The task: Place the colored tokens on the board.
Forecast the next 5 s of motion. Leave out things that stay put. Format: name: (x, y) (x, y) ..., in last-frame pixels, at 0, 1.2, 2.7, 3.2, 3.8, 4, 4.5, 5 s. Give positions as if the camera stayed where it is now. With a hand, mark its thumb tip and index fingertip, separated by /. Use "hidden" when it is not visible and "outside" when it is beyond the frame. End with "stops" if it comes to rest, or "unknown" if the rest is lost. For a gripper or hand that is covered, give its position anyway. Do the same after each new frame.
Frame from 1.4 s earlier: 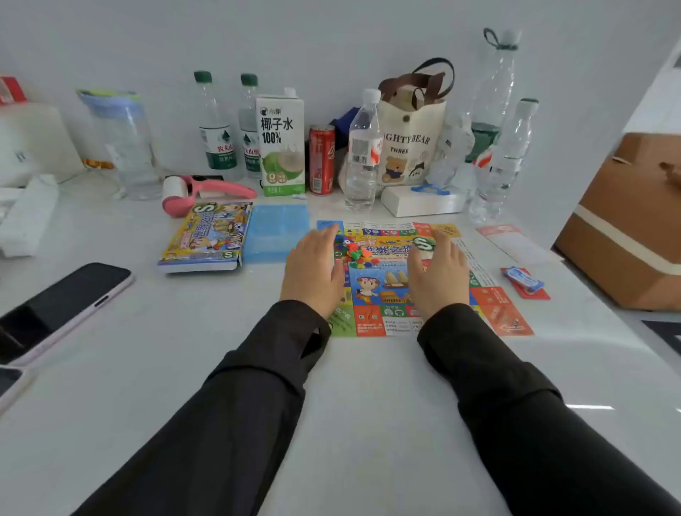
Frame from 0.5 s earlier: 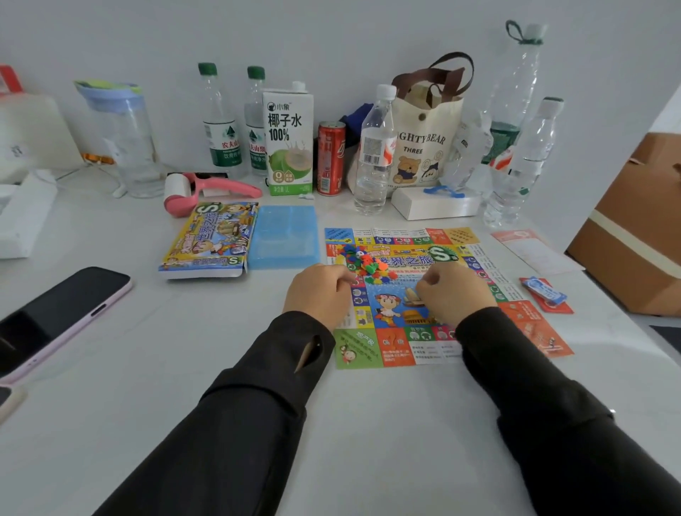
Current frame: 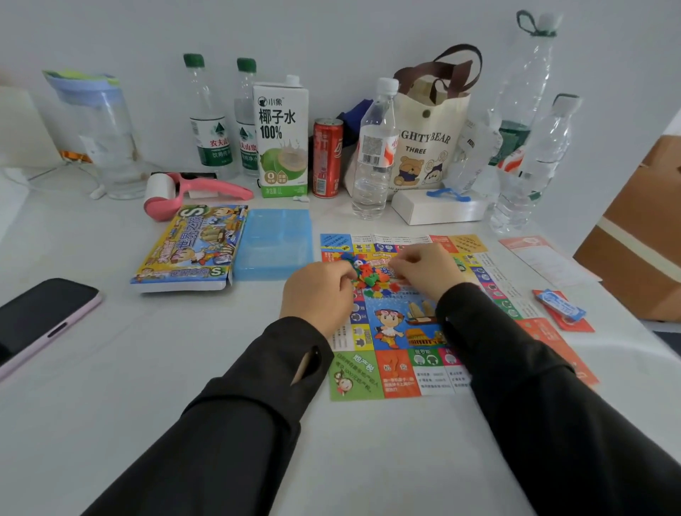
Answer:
red plastic tokens: hidden hidden hidden (364, 268) (397, 245) (408, 268) stops
left hand: (340, 267)/(353, 268) (340, 262)/(354, 262) (337, 260)/(350, 263) (332, 258)/(347, 258) (336, 259)/(349, 258) (333, 254)/(346, 252) (342, 249)/(346, 232) (354, 259)/(365, 254)
right hand: (387, 259)/(388, 268) (424, 246)/(419, 242) (425, 250)/(425, 259) (364, 267)/(365, 252) (409, 236)/(409, 243) (424, 250)/(425, 254) (411, 252)/(389, 237) (427, 247)/(413, 245)

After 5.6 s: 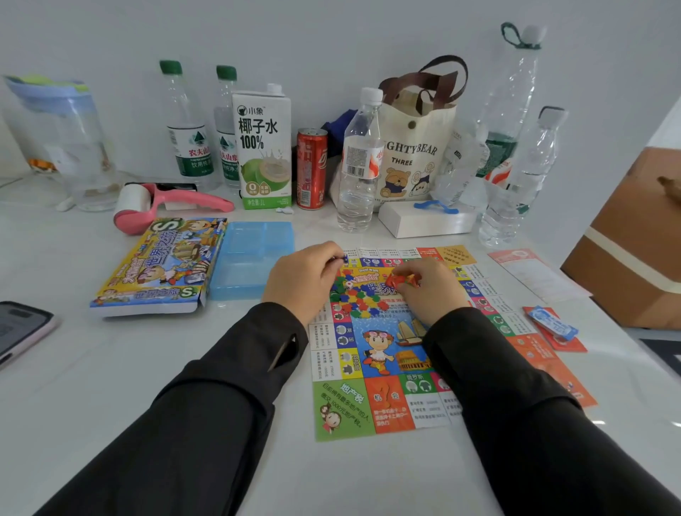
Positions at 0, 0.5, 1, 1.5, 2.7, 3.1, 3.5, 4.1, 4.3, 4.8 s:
pile of colored plastic tokens: (358, 298) (358, 298) (358, 298) (358, 298) (358, 298) (332, 294) (327, 298) (341, 296) (345, 298) (340, 294)
left hand: (339, 256)/(340, 256) (348, 278)/(347, 273) (346, 263)/(349, 255) (311, 274)/(322, 277) (322, 285)/(326, 286) (306, 303)/(318, 293) (290, 300)/(310, 298) (285, 296)/(310, 297) stops
right hand: (398, 279)/(392, 267) (367, 275)/(361, 266) (402, 251)/(398, 250) (374, 269)/(362, 261) (397, 250)/(386, 252) (355, 299)/(335, 272) (346, 304)/(317, 262) (364, 282)/(338, 238) (380, 288)/(348, 248) (383, 310)/(342, 274)

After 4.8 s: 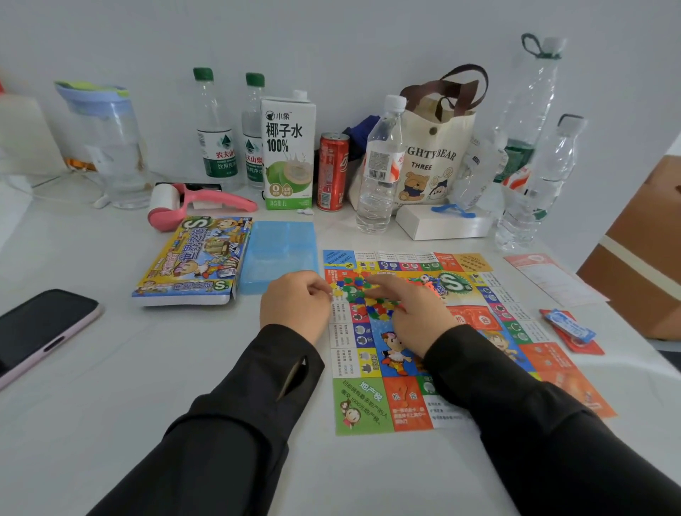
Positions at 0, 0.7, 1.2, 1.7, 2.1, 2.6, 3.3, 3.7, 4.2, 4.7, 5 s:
left hand: (313, 290)/(334, 294) (311, 290)/(334, 292) (311, 289)/(331, 291) (308, 290)/(331, 291) (311, 291)/(331, 292) (311, 289)/(330, 288) (338, 295)/(353, 267) (345, 299)/(369, 281) (331, 295)/(347, 280) (329, 294)/(344, 264) (334, 294)/(345, 273)
right hand: (403, 307)/(364, 272) (426, 301)/(400, 262) (430, 298)/(404, 270) (428, 307)/(393, 270) (420, 309)/(386, 306) (400, 311)/(364, 275) (444, 293)/(420, 276) (441, 293)/(414, 273) (405, 292)/(378, 254) (396, 294)/(379, 257) (386, 286)/(364, 248)

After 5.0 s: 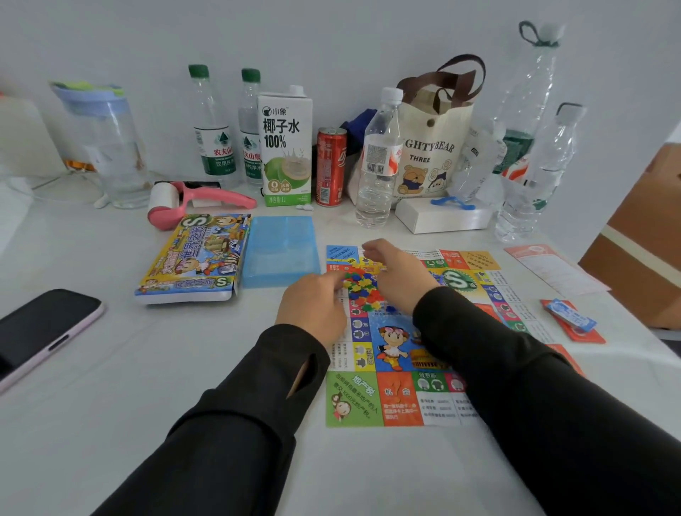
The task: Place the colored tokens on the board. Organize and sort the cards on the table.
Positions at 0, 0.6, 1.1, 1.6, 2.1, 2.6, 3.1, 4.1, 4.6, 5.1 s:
blue play money cards: (570, 316) (570, 316) (570, 316) (570, 316) (570, 316) (570, 316) (570, 316) (553, 317) (554, 315) (559, 315)
left hand: (334, 288)/(345, 267) (364, 298)/(350, 276) (354, 288)/(356, 284) (378, 318)/(371, 318) (436, 322)/(430, 316) (483, 323)/(473, 320) (494, 318)/(485, 313) (484, 327)/(474, 314) stops
right hand: (386, 280)/(363, 242) (387, 309)/(368, 260) (402, 284)/(389, 263) (461, 323)/(455, 301) (497, 314)/(487, 291) (562, 290)/(556, 281) (556, 300)/(567, 301) (548, 310)/(554, 301) (543, 314)/(549, 302) (537, 310)/(548, 306)

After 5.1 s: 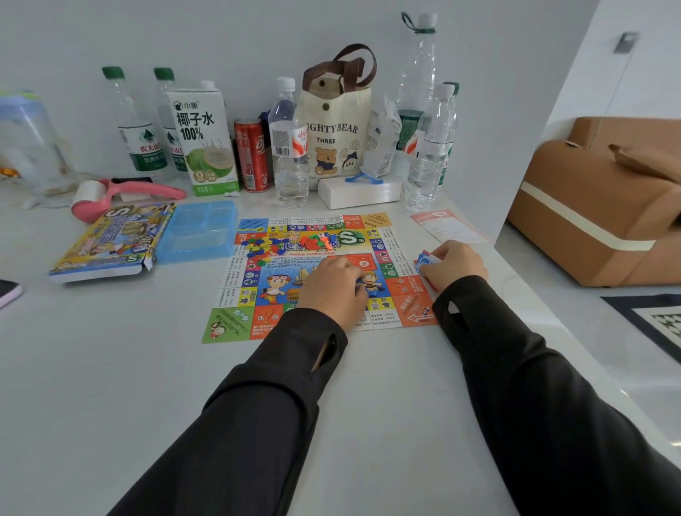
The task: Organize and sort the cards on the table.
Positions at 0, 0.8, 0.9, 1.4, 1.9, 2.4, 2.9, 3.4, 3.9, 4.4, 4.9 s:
blue play money cards: (428, 261) (405, 251) (395, 259) (383, 276) (369, 267) (364, 263) (302, 273) (281, 265) (288, 271) (293, 278) (295, 285)
pale orange play money card: hidden hidden hidden hidden hidden (414, 255) (358, 259) (342, 252) (308, 262) hidden hidden
left hand: (362, 276)/(364, 266) (362, 257)/(367, 250) (356, 250)/(367, 246) (366, 267)/(367, 265) (357, 257)/(361, 256) (351, 254)/(354, 250) (296, 263)/(298, 260) (287, 262)/(286, 259) (289, 263)/(289, 259) (295, 270)/(298, 264) (296, 280)/(299, 260)
right hand: (420, 261)/(428, 256) (393, 248)/(397, 249) (383, 258)/(390, 258) (375, 265)/(383, 256) (422, 258)/(435, 259) (409, 245)/(418, 241) (348, 253)/(351, 250) (353, 250)/(351, 253) (327, 270)/(317, 269) (322, 279)/(322, 276) (322, 279)/(318, 267)

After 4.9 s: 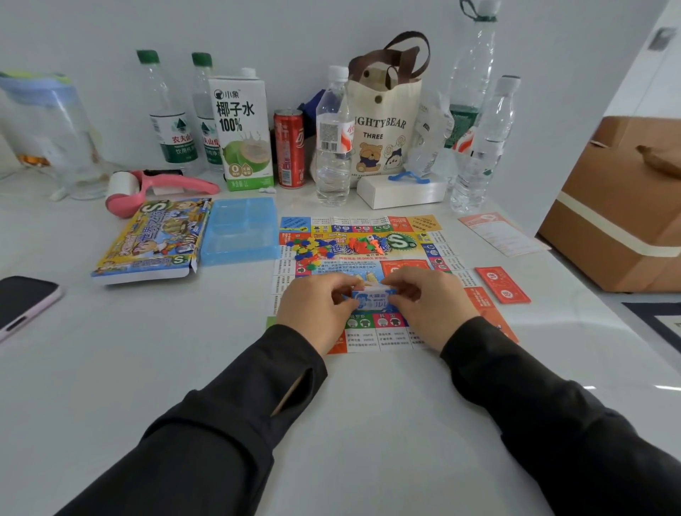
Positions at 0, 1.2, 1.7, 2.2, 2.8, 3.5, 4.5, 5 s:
blue play money cards: (372, 299) (378, 275) (378, 296) (376, 305) (392, 282) (387, 291) (399, 289) (398, 291)
left hand: (358, 289)/(358, 267) (379, 292)/(382, 273) (371, 291)/(375, 276) (370, 295)/(372, 275) (380, 286)/(382, 278) (380, 295)/(381, 289) (386, 293)/(390, 292) (385, 294)/(388, 293)
right hand: (386, 288)/(379, 275) (391, 283)/(388, 276) (398, 280)/(388, 280) (387, 297)/(377, 281) (396, 285)/(394, 285) (391, 291)/(378, 287) (411, 301)/(372, 291) (410, 301)/(371, 292)

